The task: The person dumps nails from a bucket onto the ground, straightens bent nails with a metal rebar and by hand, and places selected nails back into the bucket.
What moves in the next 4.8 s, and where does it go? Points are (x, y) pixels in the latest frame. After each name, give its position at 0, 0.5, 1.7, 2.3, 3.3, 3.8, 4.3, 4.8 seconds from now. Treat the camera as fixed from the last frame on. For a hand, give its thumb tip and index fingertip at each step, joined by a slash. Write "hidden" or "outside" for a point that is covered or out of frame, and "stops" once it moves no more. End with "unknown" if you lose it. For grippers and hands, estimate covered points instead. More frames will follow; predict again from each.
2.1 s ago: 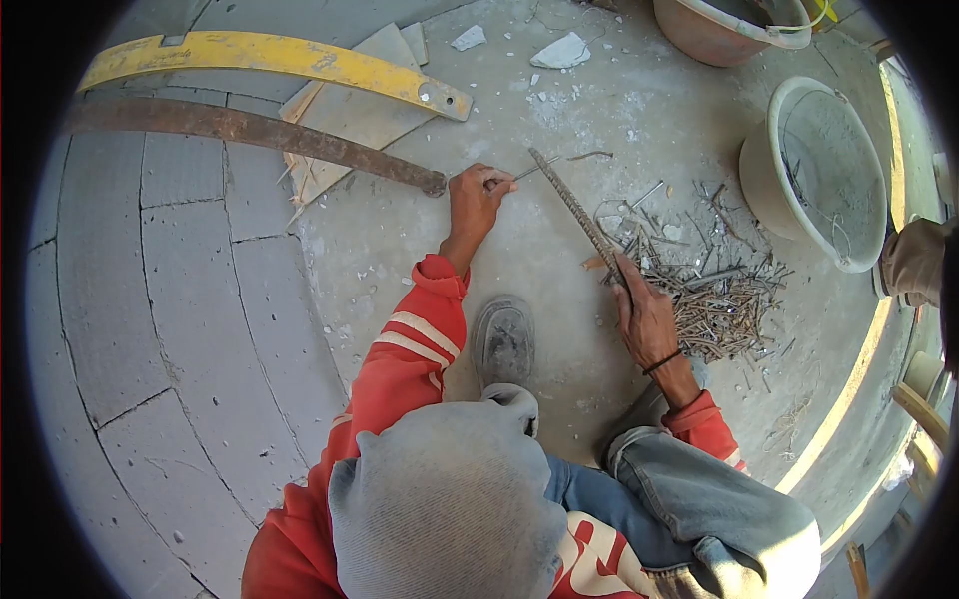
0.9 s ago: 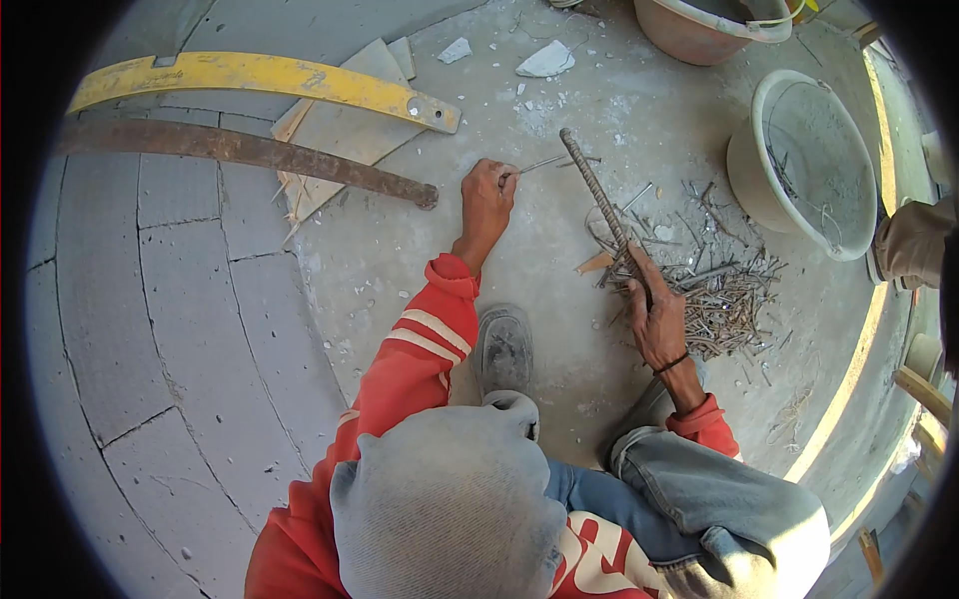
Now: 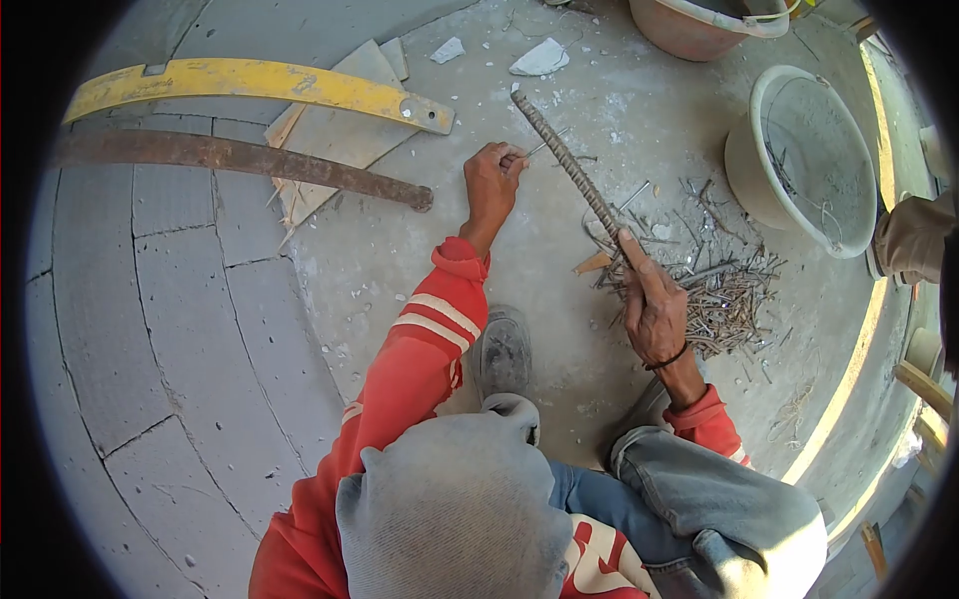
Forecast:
ribbed steel rebar: (590, 195) (619, 178) (663, 217) (642, 221) (621, 218) (621, 241) (617, 275) (644, 299)
long silvery nail: (542, 145) (557, 134) (572, 153) (568, 166) (554, 177) (537, 167) (817, 131) hidden
left hand: (522, 158)/(521, 156) (536, 148)/(537, 143) (560, 183)/(559, 178) (558, 201)/(555, 197) (554, 212)/(554, 207) (537, 201)/(534, 196) (793, 143)/(782, 123) (639, 175)/(639, 163)
right hand: (629, 272)/(625, 229) (654, 254)/(650, 213) (679, 285)/(680, 250) (667, 292)/(665, 256) (678, 290)/(657, 243) (656, 301)/(661, 266) (648, 291)/(654, 275) (644, 212)/(642, 206)

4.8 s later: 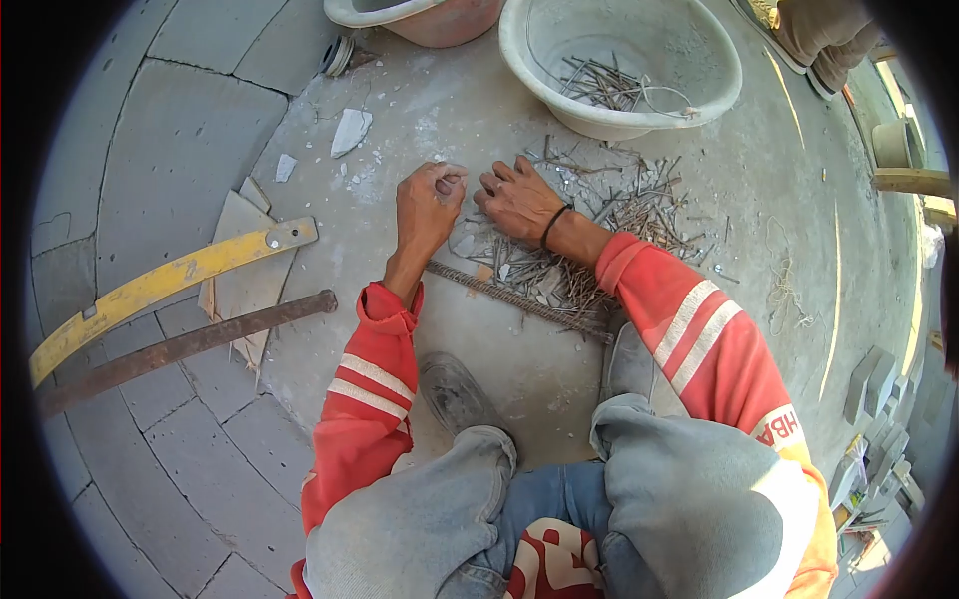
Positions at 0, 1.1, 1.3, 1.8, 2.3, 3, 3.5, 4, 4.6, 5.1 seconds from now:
thin silvery nail: hidden (527, 181) (552, 202) hidden hidden hidden hidden hidden hidden hidden
thin dark nail: hidden hidden hidden hidden hidden hidden hidden hidden (516, 189) (555, 192)
pile of rusty nails: (599, 240) (599, 240) (599, 240) (599, 240) (599, 240) (599, 240) (611, 261) (590, 253) stops
left hand: (464, 182)/(461, 170) (504, 187)/(508, 189) (534, 201)/(536, 205) (557, 217)/(552, 203) (536, 210)/(528, 210) (535, 191)/(526, 177) (589, 282)/(599, 250) (510, 211)/(509, 205) (512, 211)/(509, 195) (534, 195)/(530, 177)
right hand: (495, 208)/(492, 203) (618, 177)/(619, 155) (572, 226)/(574, 193) (688, 67)/(697, 63) (568, 201)/(580, 202) (703, 54)/(716, 37) (621, 273)/(625, 236) (644, 257)/(654, 244) (612, 258)/(615, 243) (610, 226)/(609, 213)

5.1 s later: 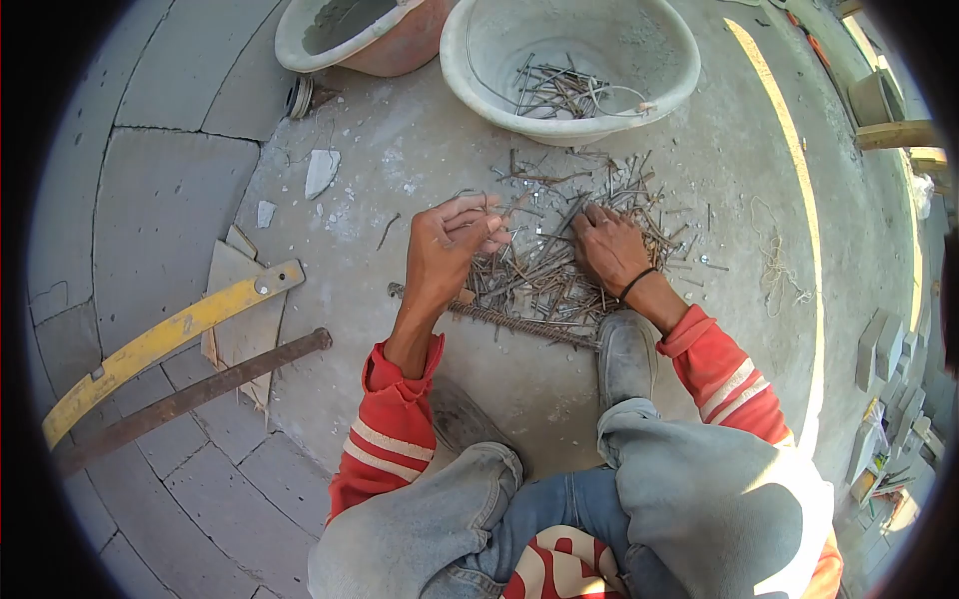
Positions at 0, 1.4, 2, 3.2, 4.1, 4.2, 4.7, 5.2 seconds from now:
thin dark nail: (520, 210) (571, 48) hidden hidden hidden hidden hidden hidden
left hand: (498, 216)/(494, 198) (534, 50)/(517, 33) (496, 216)/(495, 207) (474, 258)/(475, 245) (476, 266)/(470, 257) (484, 253)/(479, 249) (477, 237)/(475, 227) (468, 250)/(464, 246)
right hand: (585, 233)/(583, 220) (583, 177)/(584, 165) (540, 219)/(542, 208) (634, 74)/(646, 37) (521, 249)/(516, 239) (526, 246)/(520, 237) (524, 246)/(519, 239) (632, 132)/(643, 113)

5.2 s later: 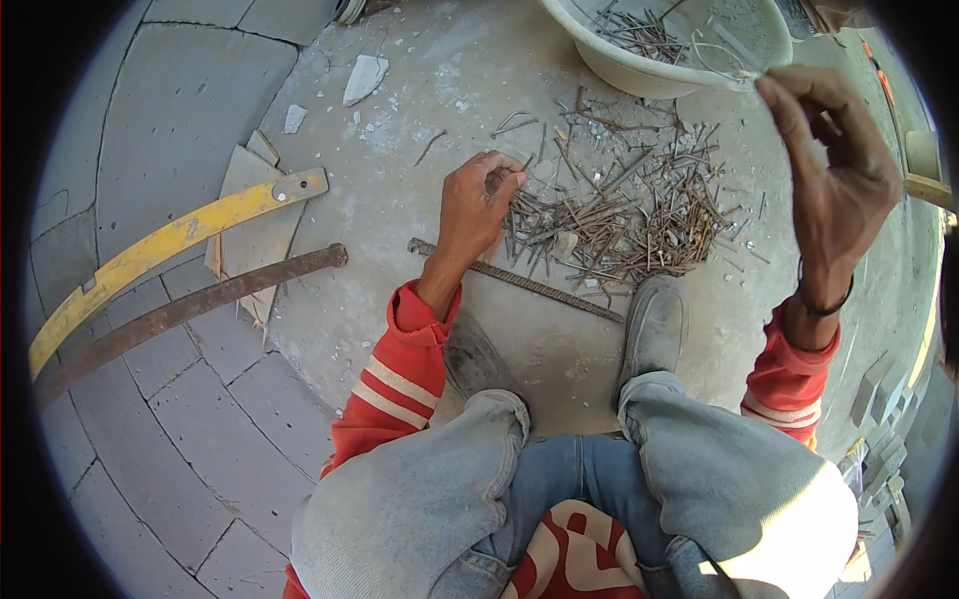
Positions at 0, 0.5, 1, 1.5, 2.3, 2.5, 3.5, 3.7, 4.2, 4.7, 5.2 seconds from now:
left hand: (523, 178)/(517, 173) (539, 171)/(542, 154) (518, 201)/(521, 184) (545, 167)/(546, 166) (507, 197)/(505, 191) (503, 187)/(498, 180) (507, 203)/(510, 192) (485, 190)/(487, 184) (709, 51)/(703, 33) (532, 232)/(520, 224) (507, 198)/(512, 198)
right hand: (758, 88)/(768, 75) (689, 61)/(686, 49) (559, 183)/(563, 164) (564, 179)/(563, 172) (555, 198)/(554, 196) (547, 199)/(543, 190) (588, 154)/(586, 148) (541, 193)/(539, 189) (540, 196)/(542, 186) (538, 158)/(542, 135) outside

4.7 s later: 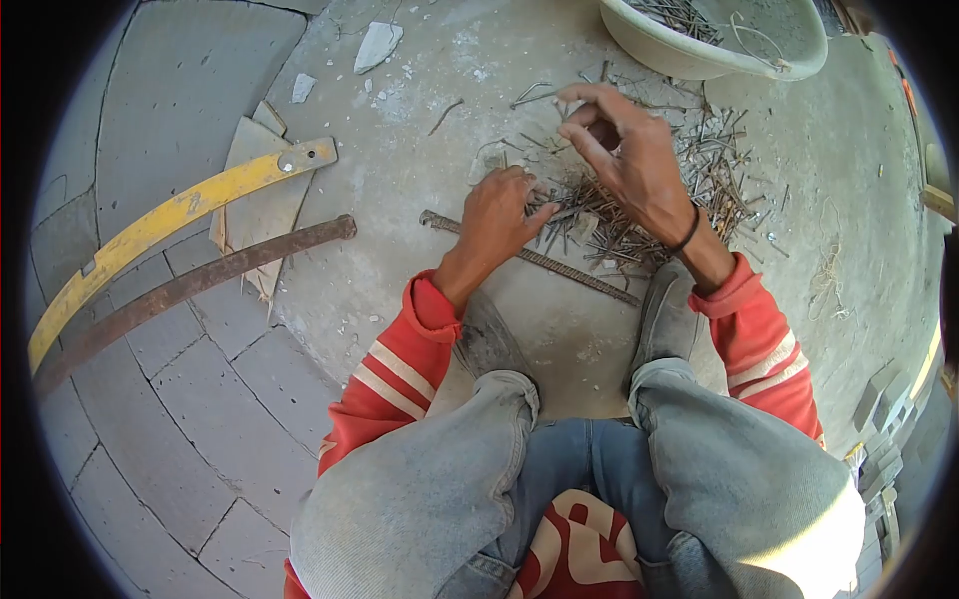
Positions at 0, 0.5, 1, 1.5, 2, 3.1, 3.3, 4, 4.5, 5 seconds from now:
ribbed steel rebar: (532, 258) (532, 258) (532, 258) (532, 258) (532, 258) (532, 258) (532, 258) (532, 258) (514, 248) (510, 214)
long rusty nail: hidden hidden hidden hidden hidden hidden hidden (596, 136) (401, 137) (412, 161)
left hand: (551, 208)/(539, 199) (528, 172)/(533, 172) (581, 168)/(569, 157) (536, 199)/(530, 198) (566, 206)/(555, 190) (527, 198)/(520, 188) (556, 218)/(547, 203) (576, 185)/(571, 176) (409, 165)/(407, 155) (402, 185)/(395, 181)
right hand: (565, 130)/(569, 107) outside (778, 29)/(772, 3) (619, 177)/(612, 166) (627, 182)/(626, 172) (602, 180)/(601, 175) (622, 174)/(625, 177) (612, 178)/(609, 171) (586, 286)/(590, 266) (599, 276)/(608, 265)

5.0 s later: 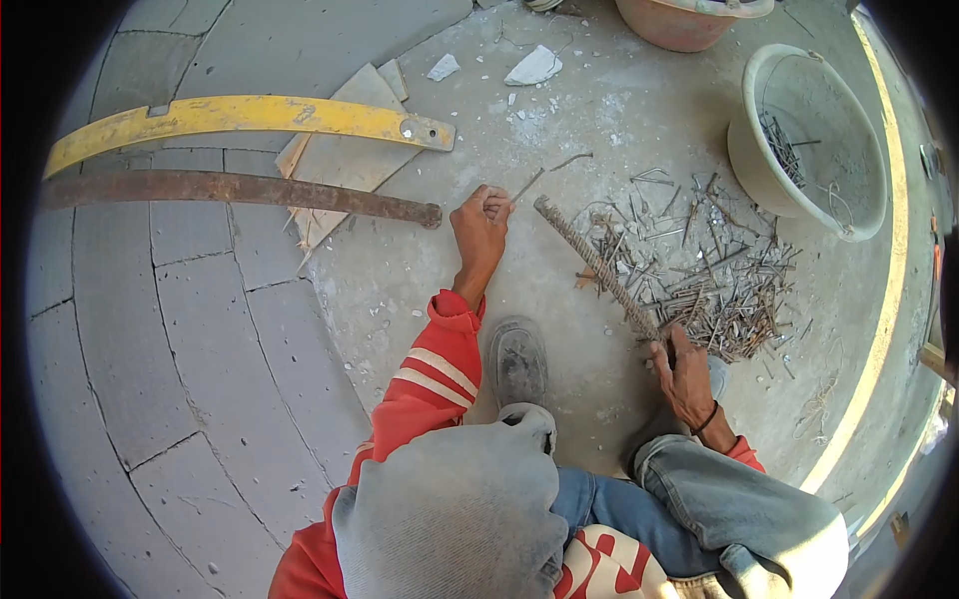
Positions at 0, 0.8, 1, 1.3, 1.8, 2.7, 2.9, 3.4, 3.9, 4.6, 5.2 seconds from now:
ribbed steel rebar: (599, 270) (598, 214) (591, 233) (583, 231) (590, 198) (587, 195) (593, 215) (605, 218) (600, 232) (608, 233) (622, 244)
long rusty nail: (527, 186) (527, 183) (525, 183) (524, 179) (525, 179) (524, 176) (525, 182) (527, 182) (540, 195) (545, 201) (547, 203)
crooked rusty nail: (571, 159) (571, 159) (571, 159) (571, 159) (571, 159) (571, 159) (571, 159) (571, 159) (575, 160) (610, 179) (610, 179)
right hand: (654, 348)/(663, 341) (666, 314)/(659, 277) (656, 312)/(641, 272) (648, 321)/(636, 283) (666, 303)/(654, 260) (666, 296)/(657, 252) (662, 280)/(635, 240) (662, 300)/(655, 263) (674, 321)/(662, 285) (668, 328)/(666, 288) (681, 318)/(668, 279)

